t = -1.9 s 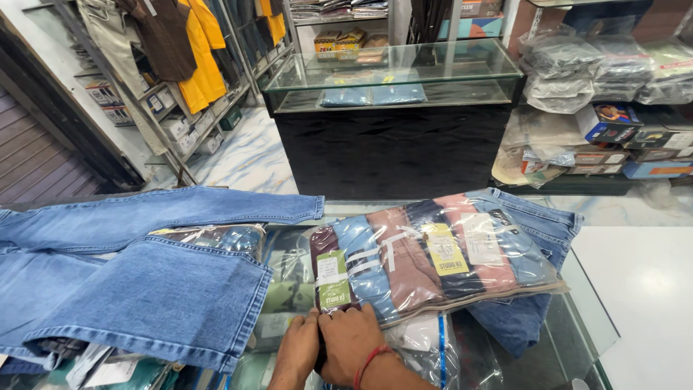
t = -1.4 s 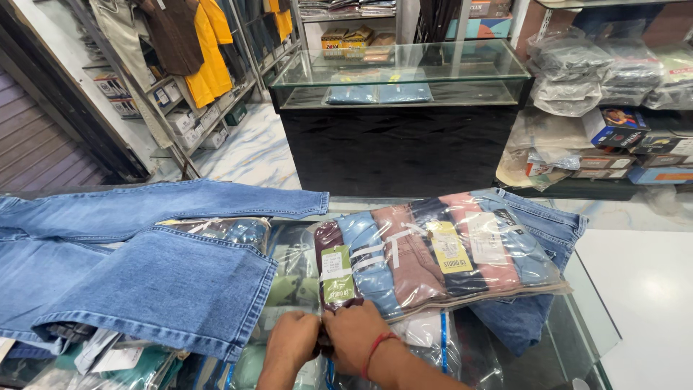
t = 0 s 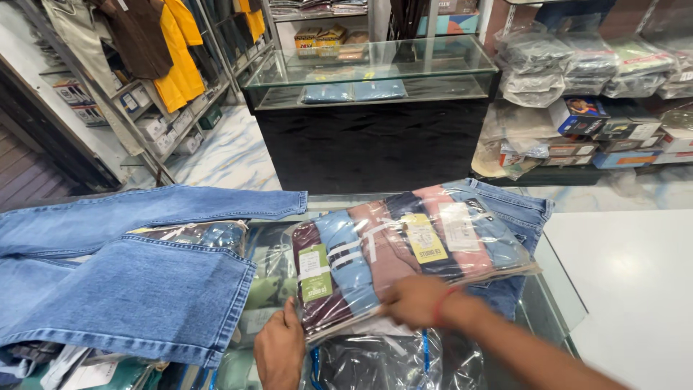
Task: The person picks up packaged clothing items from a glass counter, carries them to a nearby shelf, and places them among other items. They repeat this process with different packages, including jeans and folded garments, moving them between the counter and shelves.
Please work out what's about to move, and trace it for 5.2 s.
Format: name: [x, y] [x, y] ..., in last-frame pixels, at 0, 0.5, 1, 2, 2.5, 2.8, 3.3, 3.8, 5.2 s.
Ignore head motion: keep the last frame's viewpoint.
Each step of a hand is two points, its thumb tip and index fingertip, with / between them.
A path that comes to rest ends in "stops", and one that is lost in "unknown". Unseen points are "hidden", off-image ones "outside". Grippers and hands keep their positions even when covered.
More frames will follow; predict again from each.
clear zip pack of multicolored rolled garments: [407, 256] [405, 249] [409, 243] [400, 239] [406, 233] [403, 241] [398, 239] [399, 246] [403, 243]
left hand: [292, 296]/[294, 320] [340, 299]/[299, 303] [387, 279]/[384, 261] [382, 293]/[378, 261] [383, 280]/[387, 245] [387, 294]/[394, 257] [380, 299]/[389, 260] [432, 294]/[411, 238] [433, 272]/[421, 242]
right hand: [383, 312]/[396, 320] [494, 275]/[512, 277] [403, 278]/[421, 262] [405, 289]/[411, 264] [397, 276]/[390, 250] [400, 304]/[388, 253] [440, 270]/[427, 267] [441, 292]/[411, 231] [444, 271]/[448, 246]

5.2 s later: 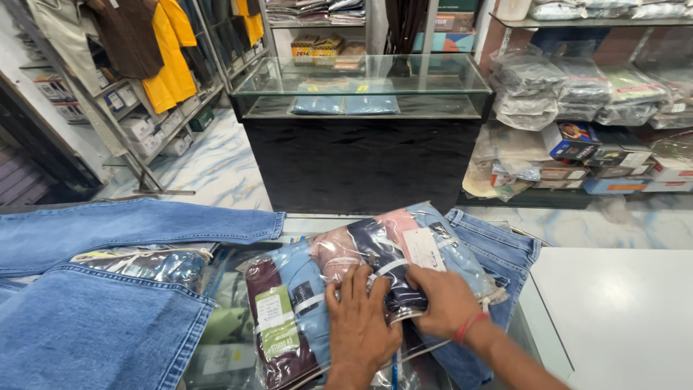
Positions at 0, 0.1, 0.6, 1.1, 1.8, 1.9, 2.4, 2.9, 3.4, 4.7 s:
left hand: [396, 317]/[385, 283] [393, 319]/[383, 287] [431, 321]/[424, 272] [488, 324]/[475, 295] [469, 296]/[457, 294] [469, 295]/[459, 295] [464, 296]/[452, 300] [463, 308]/[454, 303] [410, 328]/[395, 317] [345, 349]/[332, 352]
right hand: [409, 315]/[414, 287] [408, 314]/[411, 290] [455, 315]/[456, 273] [475, 288]/[466, 259] [466, 286]/[462, 277] [468, 283]/[463, 276] [452, 272]/[460, 282] [459, 277]/[458, 279] [460, 270]/[468, 283] [453, 279]/[458, 290]

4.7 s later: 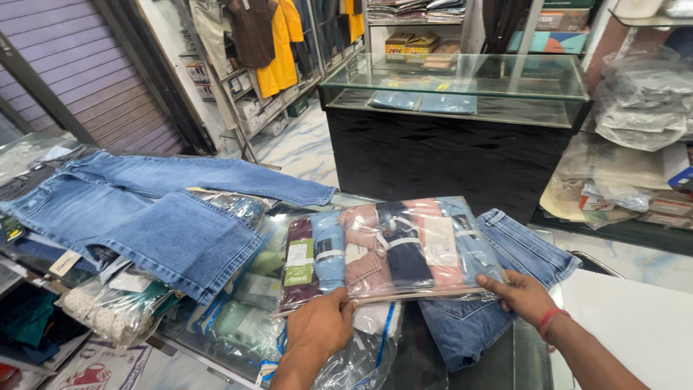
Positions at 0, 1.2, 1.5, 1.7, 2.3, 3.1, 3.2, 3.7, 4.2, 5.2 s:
left hand: [351, 304]/[342, 305] [329, 323]/[319, 324] [320, 324]/[310, 326] [337, 325]/[330, 321] [350, 321]/[344, 308] [319, 308]/[311, 286] [320, 305]/[311, 292] [331, 311]/[318, 286] [320, 312]/[330, 284] [343, 303]/[360, 252]
right hand: [473, 276]/[481, 291] [481, 276]/[489, 294] [479, 278]/[485, 296] [482, 276]/[486, 290] [479, 273]/[493, 284] [334, 308]/[345, 310] [340, 308]/[350, 314] [348, 315]/[355, 320] [340, 318]/[344, 317] [415, 302]/[402, 245]

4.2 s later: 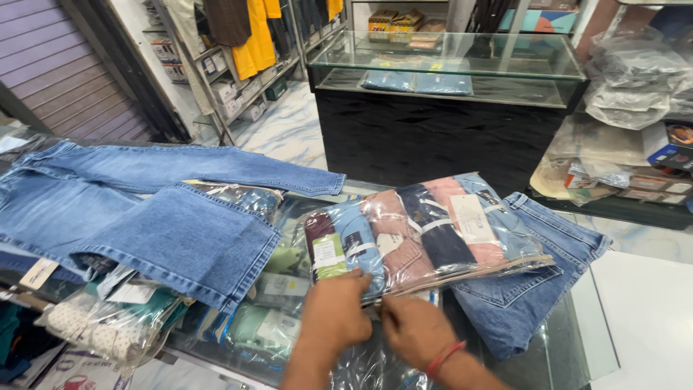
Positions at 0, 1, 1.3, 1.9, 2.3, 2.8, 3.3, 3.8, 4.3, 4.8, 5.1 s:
clear zip pack of multicolored rolled garments: [418, 236] [412, 243] [414, 240] [411, 244] [493, 217] outside hidden hidden hidden hidden hidden
left hand: [359, 310]/[364, 279] [380, 298]/[396, 242] [372, 277]/[380, 233] [366, 273]/[377, 232] [427, 240]/[453, 192] outside unknown
right hand: [381, 314]/[384, 313] [458, 292]/[444, 233] [463, 263]/[450, 213] [467, 270]/[440, 217] [571, 256]/[549, 193] outside unknown

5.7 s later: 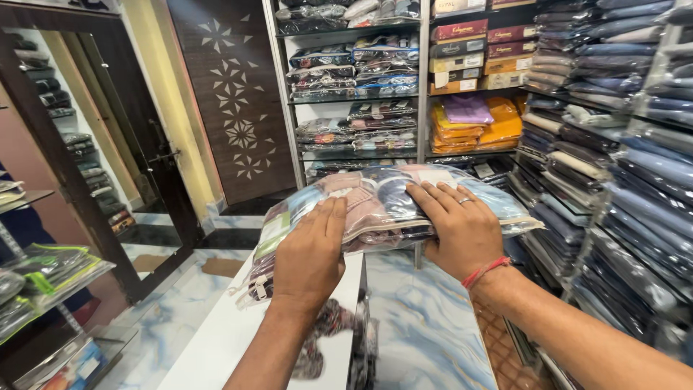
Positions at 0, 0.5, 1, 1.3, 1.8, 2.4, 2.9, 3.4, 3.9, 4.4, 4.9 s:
clear zip pack of multicolored rolled garments: [384, 211] [410, 156] [389, 141] [373, 133] [354, 127] [333, 121] [328, 117] stops
left hand: [327, 244]/[340, 198] [373, 182]/[382, 149] [366, 160]/[371, 134] [351, 150]/[355, 128] [339, 138]/[341, 121] [320, 129]/[321, 116] [319, 120]/[320, 110] [316, 128]/[317, 118] [311, 128]/[318, 118] [317, 131]/[317, 116] [320, 133]/[318, 119]
right hand: [433, 233]/[412, 186] [436, 169]/[426, 139] [411, 155]/[403, 130] [391, 145]/[384, 123] [373, 136]/[363, 118] [349, 128]/[341, 113] [344, 128]/[340, 117] [343, 124]/[336, 111] [339, 133]/[334, 119] stops

